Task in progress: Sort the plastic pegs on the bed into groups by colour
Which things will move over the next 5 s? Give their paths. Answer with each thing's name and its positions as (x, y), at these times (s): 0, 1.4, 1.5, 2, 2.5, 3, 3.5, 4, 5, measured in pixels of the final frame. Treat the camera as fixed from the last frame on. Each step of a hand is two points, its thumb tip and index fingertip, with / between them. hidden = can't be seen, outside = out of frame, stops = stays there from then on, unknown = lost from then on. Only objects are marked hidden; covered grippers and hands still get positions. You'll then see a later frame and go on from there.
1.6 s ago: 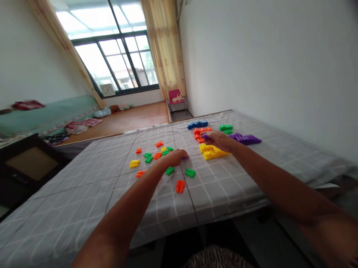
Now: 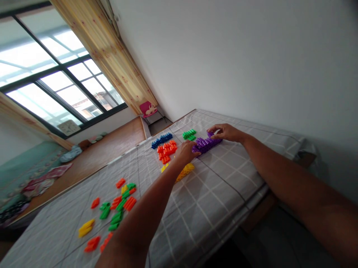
purple plastic peg: (211, 135) (200, 141) hidden hidden hidden hidden hidden hidden hidden
green plastic peg: hidden hidden hidden (127, 198) (127, 198) (127, 198) (127, 198) (127, 197) (186, 133)
green plastic peg: (131, 186) (131, 186) (131, 186) (131, 186) (131, 186) (145, 182) (144, 184) (143, 184) (141, 186)
yellow plastic peg: (86, 228) (86, 228) (86, 228) (86, 228) (86, 228) (91, 230) (92, 229) (98, 226) (98, 225)
left hand: (200, 154)/(198, 146) (155, 162)/(159, 157) (149, 168)/(153, 163) (98, 207)/(103, 200) (84, 224)/(92, 212) (91, 222)/(99, 212) (90, 223)/(98, 213) (93, 222)/(100, 211) (91, 221)/(97, 215)
right hand: (213, 138)/(209, 133) (196, 145)/(193, 141) (196, 146)/(193, 143) (172, 152)/(173, 150) (133, 190)/(131, 187) (143, 178)/(141, 178) (148, 185)/(142, 183) (132, 196)/(130, 195) (187, 136)/(189, 134)

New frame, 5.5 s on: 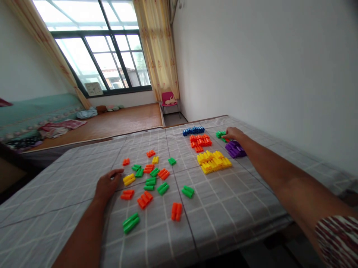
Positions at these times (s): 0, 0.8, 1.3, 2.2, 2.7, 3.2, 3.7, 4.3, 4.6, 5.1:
green plastic peg: (172, 162) (172, 162) (172, 162) (172, 162) (172, 162) (172, 162) (173, 163) (232, 132) (233, 138) (231, 137)
left hand: (120, 174)/(123, 172) (121, 174)/(123, 171) (121, 174)/(124, 171) (122, 174)/(125, 171) (121, 174)/(125, 172) (124, 175)/(129, 171) stops
right hand: (222, 137)/(227, 137) (224, 139)/(228, 137) (222, 135)/(222, 135) (221, 139)/(223, 136) (225, 138)/(229, 135) (205, 139)/(207, 139) (176, 166)/(170, 163) (233, 135)/(229, 131) (236, 140)/(230, 136) (236, 140)/(231, 132)

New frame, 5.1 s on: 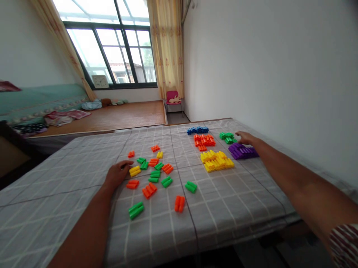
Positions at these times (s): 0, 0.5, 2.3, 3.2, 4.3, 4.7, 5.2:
green plastic peg: (159, 166) (159, 166) (224, 136) hidden hidden hidden hidden
green plastic peg: (191, 187) (191, 187) (191, 187) (186, 173) (239, 139) (235, 138) (235, 138)
green plastic peg: (156, 175) (156, 175) (156, 175) (158, 171) (191, 143) (227, 134) (228, 136)
left hand: (131, 166)/(133, 164) (131, 167)/(135, 164) (132, 164)/(135, 161) (161, 174)/(161, 169) (191, 147)/(192, 142) (227, 138)/(227, 134) (229, 140)/(228, 135)
right hand: (239, 142)/(235, 135) (226, 129)/(223, 126) (216, 142)/(213, 141) (191, 177)/(179, 171) (240, 142)/(236, 138) (239, 143)/(232, 137) (238, 142)/(233, 138)

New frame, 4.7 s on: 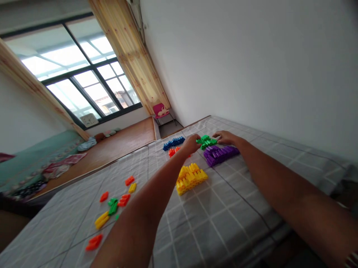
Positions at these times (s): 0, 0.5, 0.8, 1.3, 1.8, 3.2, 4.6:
green plastic peg: (135, 227) (135, 227) (135, 227) (135, 227) (137, 228) (212, 138) hidden
green plastic peg: (113, 209) (113, 209) (113, 209) (113, 209) (118, 211) (189, 139) hidden
left hand: (199, 145)/(200, 140) (205, 145)/(204, 140) (189, 151)/(191, 148) (92, 240)/(100, 232) (117, 217)/(122, 204) (189, 143)/(189, 138) (97, 211)/(99, 206)
right hand: (218, 144)/(211, 138) (217, 143)/(211, 140) (220, 141)/(215, 138) (202, 132)/(198, 130) (135, 237)/(137, 225) (214, 144)/(209, 138) (224, 124)/(221, 125)

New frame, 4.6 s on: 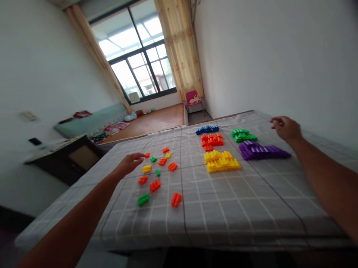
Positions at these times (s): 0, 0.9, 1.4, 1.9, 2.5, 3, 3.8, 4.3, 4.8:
green plastic peg: (153, 159) (155, 160) (151, 153) (192, 133) (247, 131) (246, 130) hidden hidden hidden
small green plastic peg: (158, 173) (160, 173) (215, 127) (250, 129) hidden hidden hidden hidden hidden
green plastic peg: (144, 199) (144, 199) (144, 199) (144, 199) (144, 199) (144, 199) (144, 199) (160, 175) (168, 165)
left hand: (147, 159)/(147, 157) (157, 163)/(158, 158) (153, 155)/(153, 152) (192, 136)/(192, 131) (247, 134)/(246, 129) (247, 134)/(245, 128) (143, 194)/(150, 181) (158, 182)/(161, 174) (169, 170)/(170, 161)
right hand: (272, 119)/(269, 119) (162, 177)/(158, 178) (214, 134)/(212, 131) (252, 135)/(247, 126) (252, 137)/(246, 127) (252, 136)/(246, 125) (259, 120)/(252, 116) (178, 162)/(176, 160) (176, 166)/(172, 160)

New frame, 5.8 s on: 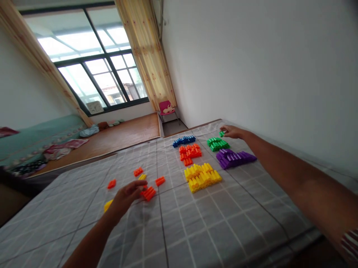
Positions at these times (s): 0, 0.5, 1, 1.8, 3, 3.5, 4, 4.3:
orange plastic peg: (149, 194) (149, 194) (150, 197) (179, 154) hidden hidden hidden hidden
orange plastic peg: (160, 181) (160, 181) (160, 181) hidden (170, 174) (180, 162) (184, 160) hidden
left hand: (145, 188)/(147, 184) (134, 190)/(137, 186) (149, 201)/(157, 191) (181, 158)/(181, 154) (166, 177)/(171, 173) (179, 167)/(181, 163) (180, 164)/(180, 160) (137, 189)/(146, 185)
right hand: (223, 137)/(219, 131) (223, 137)/(216, 134) (176, 163)/(169, 163) (205, 146)/(198, 145) (204, 150)/(198, 148) (203, 150)/(196, 149) (202, 151)/(196, 149) (200, 154)/(195, 151)

